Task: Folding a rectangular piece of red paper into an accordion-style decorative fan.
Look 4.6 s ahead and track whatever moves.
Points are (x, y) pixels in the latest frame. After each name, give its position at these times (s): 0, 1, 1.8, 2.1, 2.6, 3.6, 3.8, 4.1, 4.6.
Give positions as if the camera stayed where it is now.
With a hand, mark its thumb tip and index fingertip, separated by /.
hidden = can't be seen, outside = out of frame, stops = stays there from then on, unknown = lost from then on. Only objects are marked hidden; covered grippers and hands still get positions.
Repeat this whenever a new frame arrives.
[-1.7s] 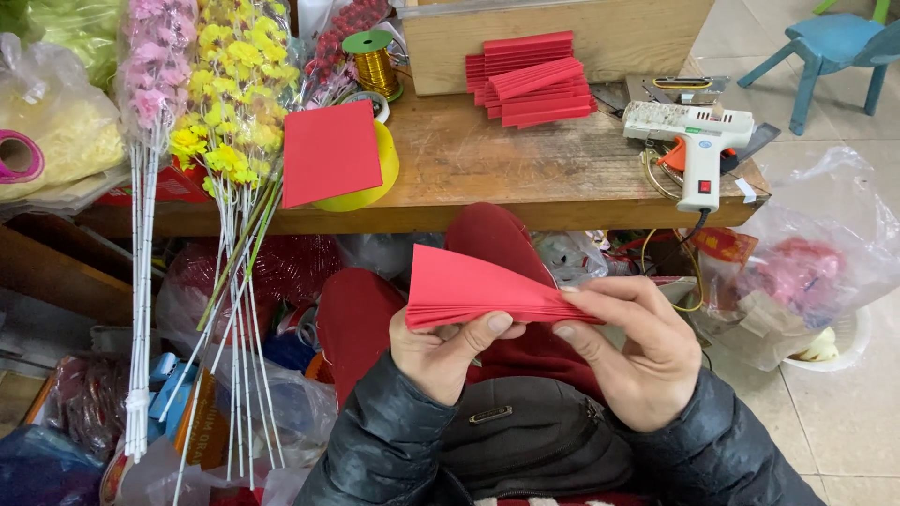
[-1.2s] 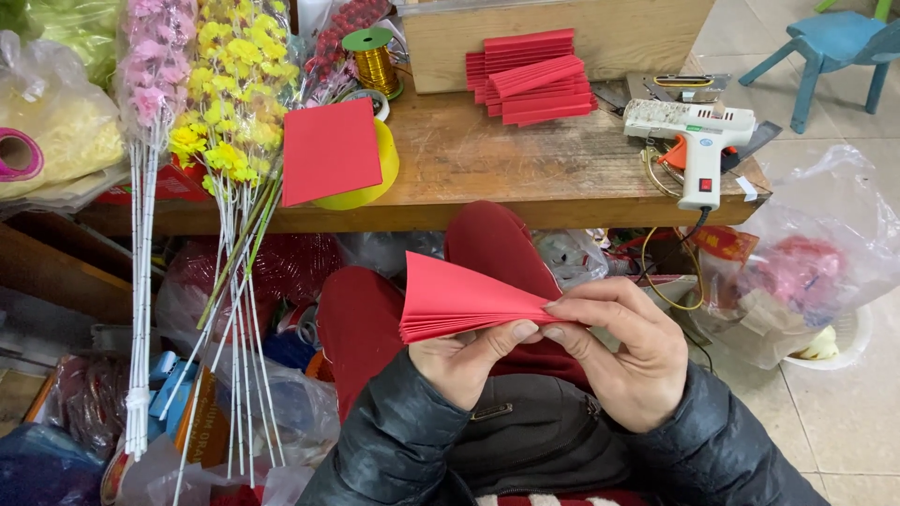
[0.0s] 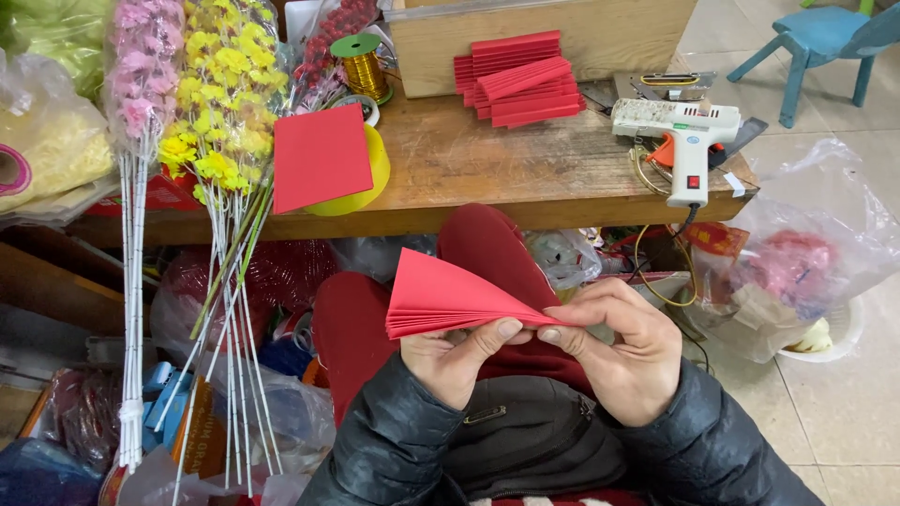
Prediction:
red accordion-folded paper: (471, 302) (491, 304) (509, 307) (515, 304) (524, 305) (542, 305) (548, 303) (549, 307) (526, 330)
left hand: (512, 320)/(523, 313) (528, 332)/(527, 321) (523, 327)/(523, 311) (508, 321)/(513, 310) (520, 324)/(518, 309) (534, 314)/(532, 303) (534, 309)/(528, 299) (539, 304)/(534, 298) (520, 279)/(512, 279)
right hand: (544, 330)/(549, 310) (544, 330)/(543, 310) (541, 328)/(539, 297) (546, 325)/(544, 307) (542, 327)/(542, 297) (550, 322)/(551, 290) (554, 318)/(556, 298) (555, 313)/(548, 290) (538, 299)/(529, 290)

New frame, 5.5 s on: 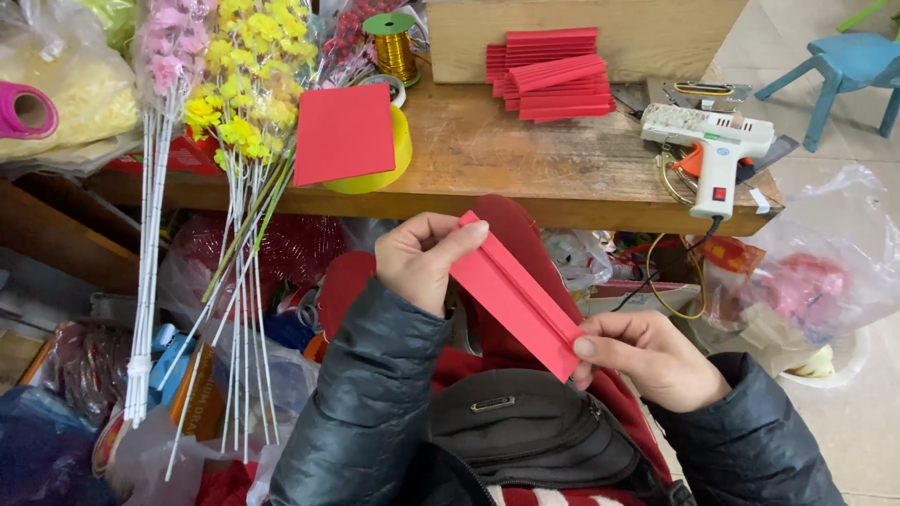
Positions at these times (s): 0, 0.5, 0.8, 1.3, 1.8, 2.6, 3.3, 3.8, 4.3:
red accordion-folded paper: (516, 297) (532, 277) (542, 282) (547, 277) (525, 282) (489, 254) (464, 275) (469, 285) (473, 297)
left hand: (489, 225)/(474, 225) (465, 250)/(454, 247) (464, 273)/(450, 263) (499, 319)/(449, 231) (519, 288)/(518, 283) (530, 296)/(527, 284) (529, 308)/(532, 288) (535, 315)/(536, 290) (532, 319)/(526, 297)
right hand: (573, 344)/(569, 358) (622, 277)/(617, 268) (645, 272)/(637, 261) (670, 283)/(660, 277) (612, 261)/(625, 221) (551, 307)/(591, 271) (545, 319)/(550, 290) (555, 313)/(563, 302) (547, 323)/(555, 305)

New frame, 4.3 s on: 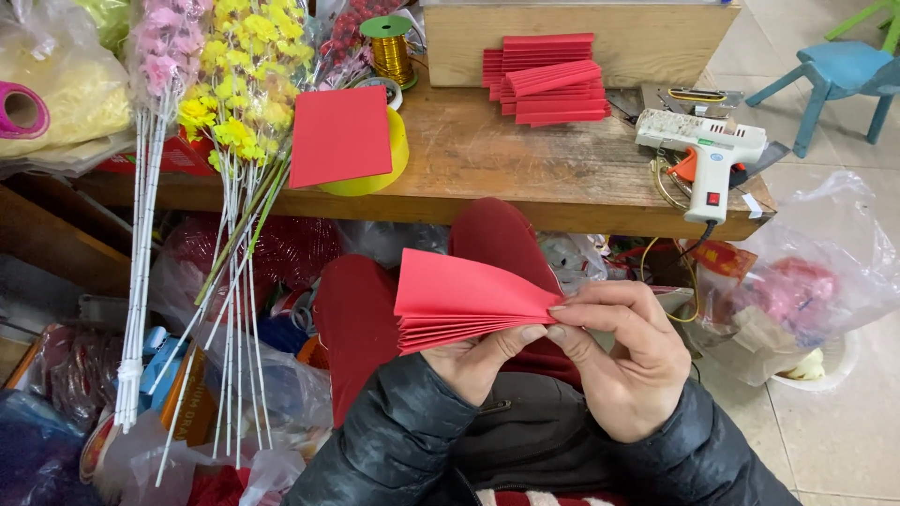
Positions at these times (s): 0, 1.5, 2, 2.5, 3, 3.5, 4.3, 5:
red accordion-folded paper: (475, 301) (519, 306) (525, 307) (536, 310) (535, 312) (539, 320) (501, 295) (485, 275)
left hand: (534, 323)/(529, 301) (531, 334)/(526, 309) (532, 326)/(525, 312) (539, 332)/(531, 320) (541, 330)/(531, 320) (527, 305)/(531, 296) (466, 214)/(458, 213) (491, 258)/(431, 206)
right hand: (549, 327)/(557, 309) (553, 330)/(562, 318) (549, 329)/(556, 312) (553, 331)/(551, 316) (546, 336)/(547, 309) (529, 337)/(537, 305) (543, 354)/(549, 354) (543, 323)/(528, 314)

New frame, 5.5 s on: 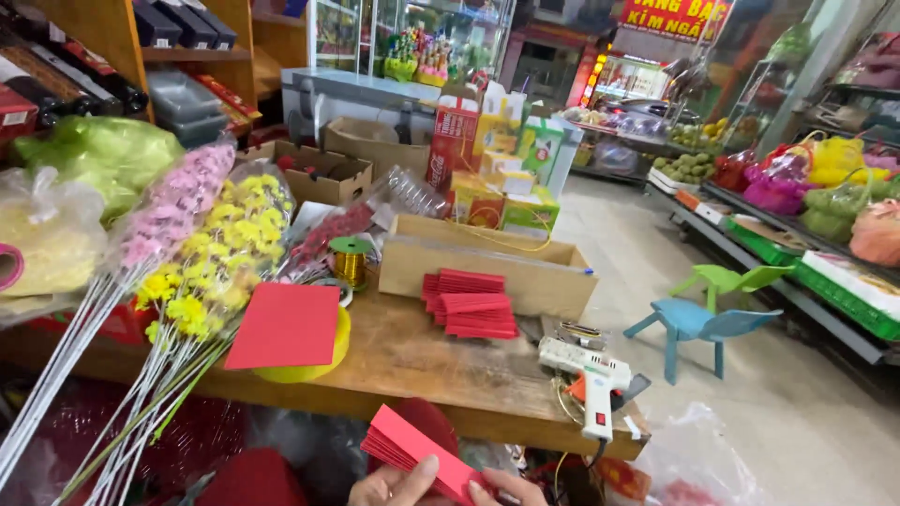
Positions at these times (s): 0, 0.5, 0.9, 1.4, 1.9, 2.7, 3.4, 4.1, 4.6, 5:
red accordion-folded paper: (427, 458) (432, 505) (434, 487) (437, 498) (434, 501) outside outside outside outside outside
left hand: (432, 454)/(459, 470) outside/(451, 501) (443, 492)/(450, 490) (448, 505)/(443, 494) (436, 501)/(438, 483) outside/(409, 498) outside (441, 493)/(437, 497) (439, 496)/(431, 504) (434, 495)/(429, 500)
right hand: (477, 482)/(488, 473) outside outside outside outside outside outside outside outside outside

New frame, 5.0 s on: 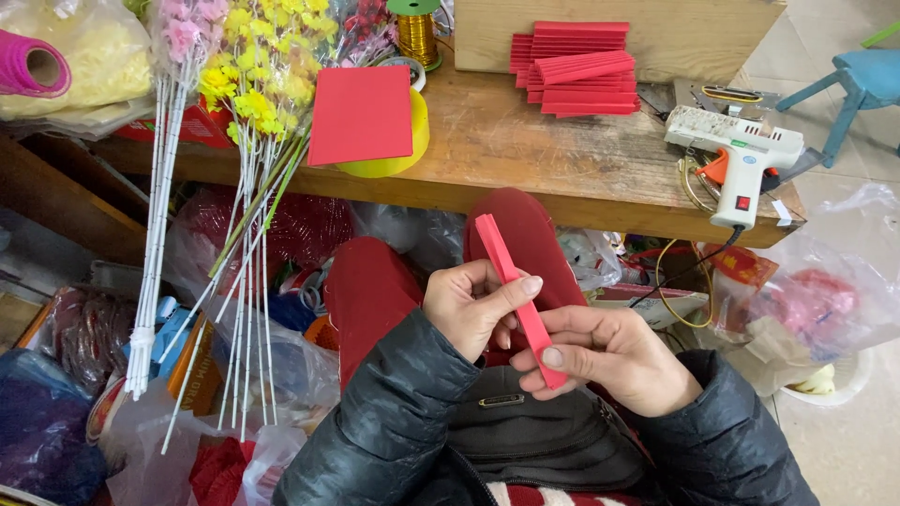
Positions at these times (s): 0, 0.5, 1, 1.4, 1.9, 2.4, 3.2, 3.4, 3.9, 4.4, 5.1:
red accordion-folded paper: (520, 301) (511, 315) (521, 337) (503, 309) (489, 258) (500, 255) (523, 278) (530, 278) (520, 267) (496, 274) (490, 291)
left hand: (538, 282)/(532, 286) (492, 250)/(495, 273) (503, 251)/(503, 269) (488, 226)/(486, 233) (457, 191)/(462, 214) (425, 214)/(435, 226) (519, 293)/(512, 262) (523, 300)/(517, 267) (488, 266)/(476, 243) (449, 260)/(449, 259) (469, 292)/(458, 266)
right hand: (548, 358)/(519, 327) (545, 368)/(524, 345) (522, 345)/(503, 323) (508, 349)/(510, 364) (541, 339)/(524, 328) (566, 299)/(567, 259) (588, 289)/(600, 249) (594, 285)/(607, 259) (579, 282)/(586, 250) (542, 281)/(547, 259) (526, 296)/(532, 272)

